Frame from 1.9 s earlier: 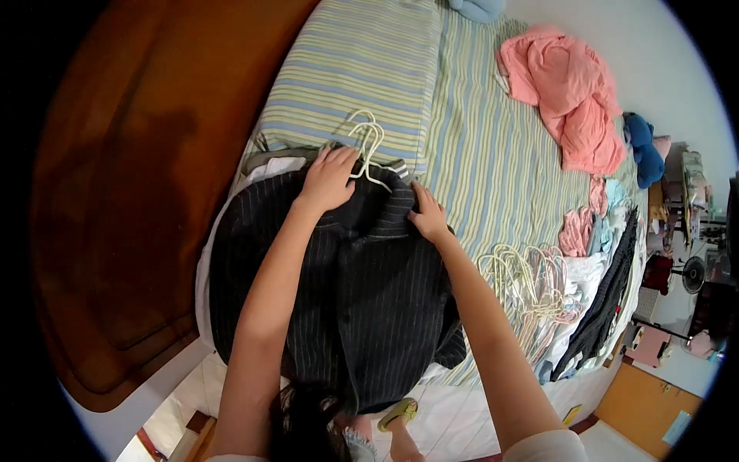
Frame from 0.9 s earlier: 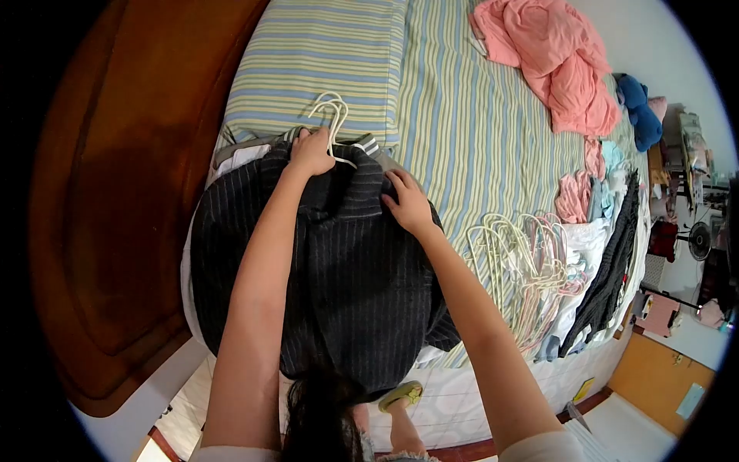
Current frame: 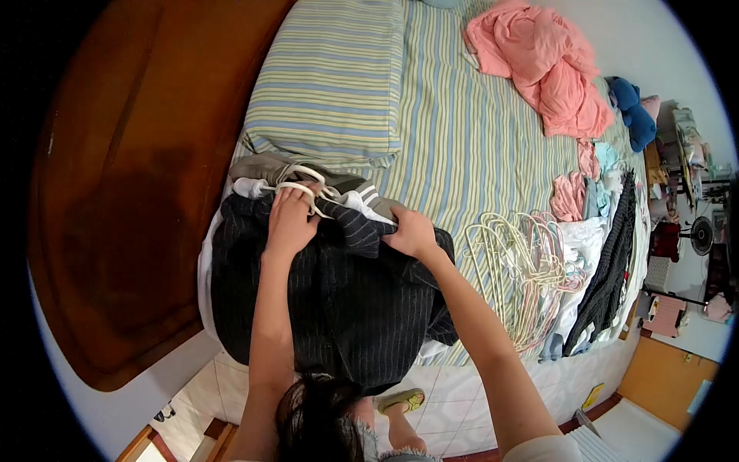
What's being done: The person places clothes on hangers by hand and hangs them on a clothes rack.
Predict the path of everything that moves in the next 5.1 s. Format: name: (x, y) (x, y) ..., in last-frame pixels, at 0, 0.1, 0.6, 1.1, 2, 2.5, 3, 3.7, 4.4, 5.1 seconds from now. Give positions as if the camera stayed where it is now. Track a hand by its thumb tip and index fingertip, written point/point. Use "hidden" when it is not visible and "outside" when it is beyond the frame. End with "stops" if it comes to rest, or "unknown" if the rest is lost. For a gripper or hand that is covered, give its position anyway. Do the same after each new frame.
bunch of jackets on hangers, dark pinstriped one in front: (333, 283) (330, 286) (345, 349) outside hidden hidden hidden (691, 393) (706, 354) (719, 310)
left hand: (312, 215)/(316, 186) (298, 219)/(303, 194) (299, 312)/(299, 298) outside unknown
right hand: (385, 238)/(389, 213) (382, 246)/(387, 221) (414, 344)/(418, 311) outside unknown

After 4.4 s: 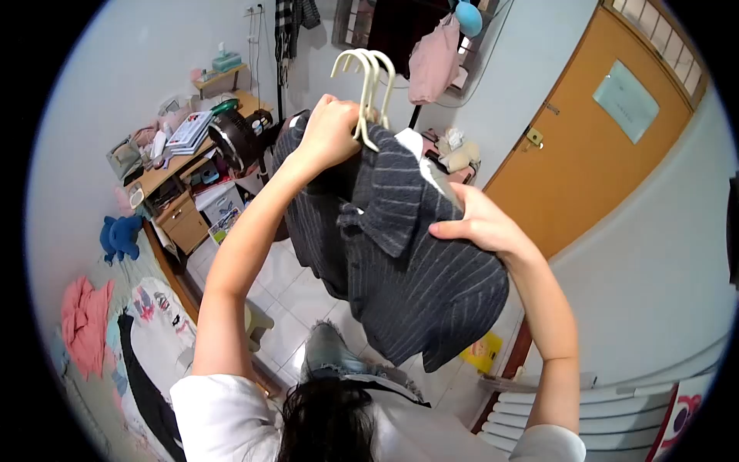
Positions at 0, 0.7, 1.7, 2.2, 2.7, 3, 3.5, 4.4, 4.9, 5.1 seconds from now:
bunch of jackets on hangers, dark pinstriped one in front: (390, 248) (356, 123) (393, 73) (400, 58) (402, 52) (400, 57) (399, 61) (373, 88) stops
left hand: (362, 135)/(370, 125) (362, 43)/(366, 39) (406, 23)/(407, 23) (422, 19)/(422, 21) (427, 14)/(428, 17) (425, 18)/(426, 21) (422, 22)/(425, 21) (427, 41)/(435, 38) (450, 192)/(487, 179) (352, 380)/(411, 405)
right hand: (432, 230)/(426, 203) (372, 71)/(371, 63) (394, 31)/(396, 27) (399, 19)/(404, 20) (400, 14)/(406, 16) (397, 19)/(404, 19) (397, 24)/(408, 26) (432, 46)/(442, 39) (437, 209)/(475, 201) (331, 384)/(350, 431)

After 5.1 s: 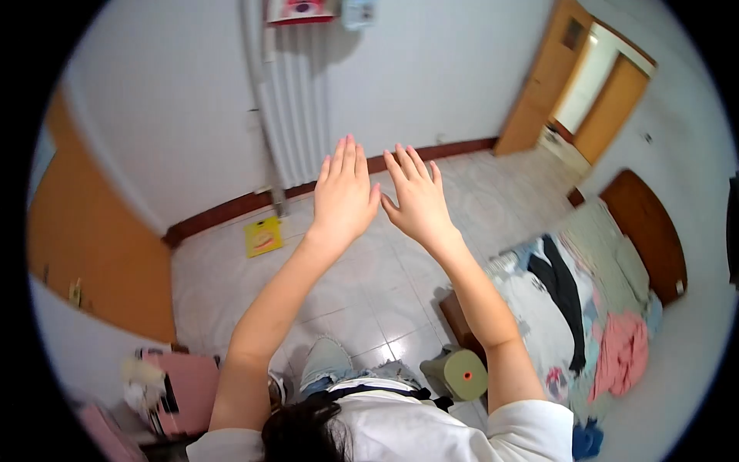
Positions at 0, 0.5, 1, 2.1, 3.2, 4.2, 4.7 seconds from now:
left hand: (373, 184)/(357, 146) (498, 129)/(500, 111) (554, 169)/(564, 161) (585, 193)/(593, 198) (572, 268)/(573, 273) (562, 293)/(566, 298) (566, 293)/(566, 301)
right hand: (385, 195)/(391, 153) (507, 145)/(520, 127) (554, 175)/(568, 169) (587, 197)/(596, 202) (545, 308)/(546, 315) (511, 232)/(512, 235) (569, 289)/(564, 301)

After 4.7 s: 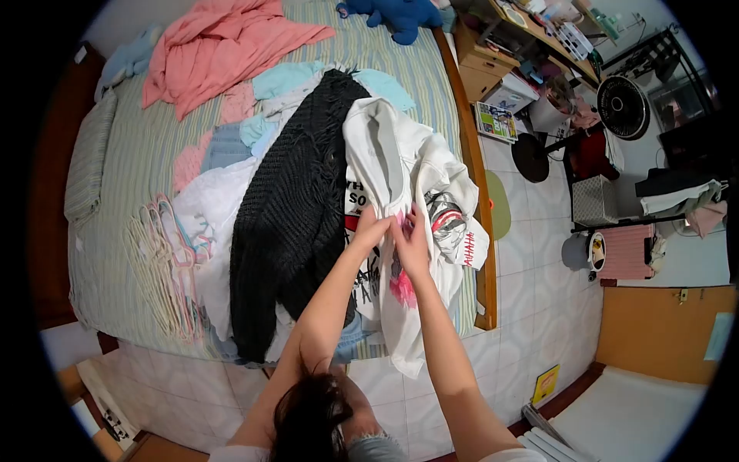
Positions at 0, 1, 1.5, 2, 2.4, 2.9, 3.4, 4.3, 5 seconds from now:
white jacket with pink and blue print: (410, 214) (285, 245) (311, 230) (311, 230) (311, 230) (311, 230) (311, 230) (322, 240) (306, 240)
cream plastic hanger: hidden hidden hidden (144, 269) (142, 271) (134, 283) (211, 235) (309, 245) (297, 252)
left hand: (395, 218)/(394, 201) (146, 270)/(150, 269) (174, 274)/(172, 266) (153, 260)/(152, 253) (147, 263)/(148, 258) (133, 258)/(130, 246) (240, 210)/(241, 203) (261, 208)/(263, 194) (209, 199)/(213, 193)
right hand: (392, 223)/(413, 206) (352, 138)/(356, 120) (187, 262)/(184, 244) (157, 277)/(157, 263) (153, 277)/(154, 262) (153, 295)/(158, 272) (250, 280)/(257, 259) (325, 296)/(334, 272) (323, 310)/(312, 293)

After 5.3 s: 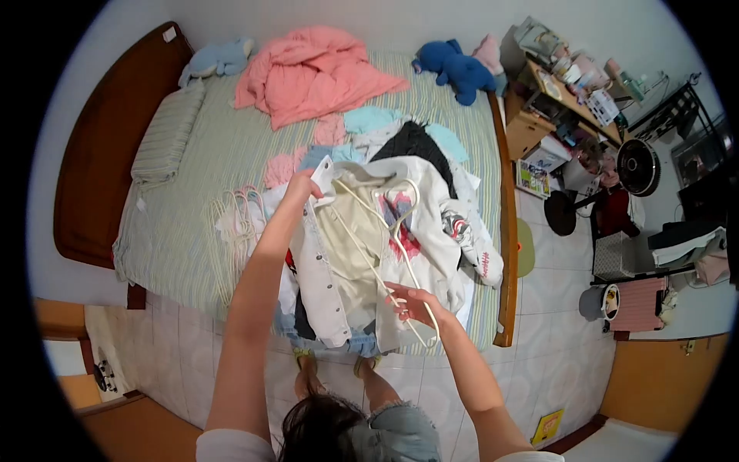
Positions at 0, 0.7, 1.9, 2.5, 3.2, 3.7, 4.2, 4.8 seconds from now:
white jacket with pink and blue print: (381, 248) (403, 272) (469, 241) (468, 254) (448, 292) (407, 303) (394, 299) (384, 309)
cream plastic hanger: (387, 248) (468, 287) (583, 352) (579, 337) (604, 389) (551, 359) (535, 417) (419, 379)
left hand: (320, 192)/(328, 178) (493, 252)/(546, 225) (450, 131)/(451, 83) (488, 66)/(459, 88) (680, 361)/(649, 262) (604, 389)/(583, 306) (537, 412)/(502, 371) (322, 362)/(301, 344)
right hand: (408, 291)/(386, 286) (477, 337)/(418, 312) (576, 400)/(531, 358) (574, 400)/(536, 361) (572, 428)/(529, 389) (537, 379)/(472, 370) (456, 277)/(468, 246) (504, 345)/(519, 338)

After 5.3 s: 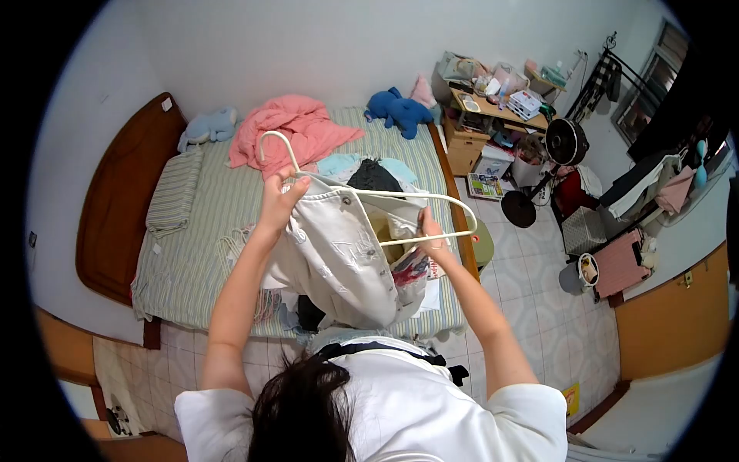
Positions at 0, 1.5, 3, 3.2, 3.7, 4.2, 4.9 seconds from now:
white jacket with pink and blue print: (346, 254) (361, 256) (339, 234) (348, 224) (353, 225) (335, 220) (301, 202)
cream plastic hanger: (329, 202) (336, 214) (394, 173) (388, 171) (376, 174) (351, 153) (309, 106)
left hand: (308, 178)/(305, 182) (341, 212)/(318, 206) (225, 151)/(225, 162) (271, 151)/(267, 147) (309, 179)/(308, 162) (267, 167)/(268, 150) (200, 158)/(203, 132)
right hand: (423, 229)/(423, 217) (390, 234)/(388, 190) (423, 185)/(423, 172) (415, 178)/(415, 167) (400, 186)/(407, 164) (429, 157)/(425, 143) (431, 85)/(421, 76)

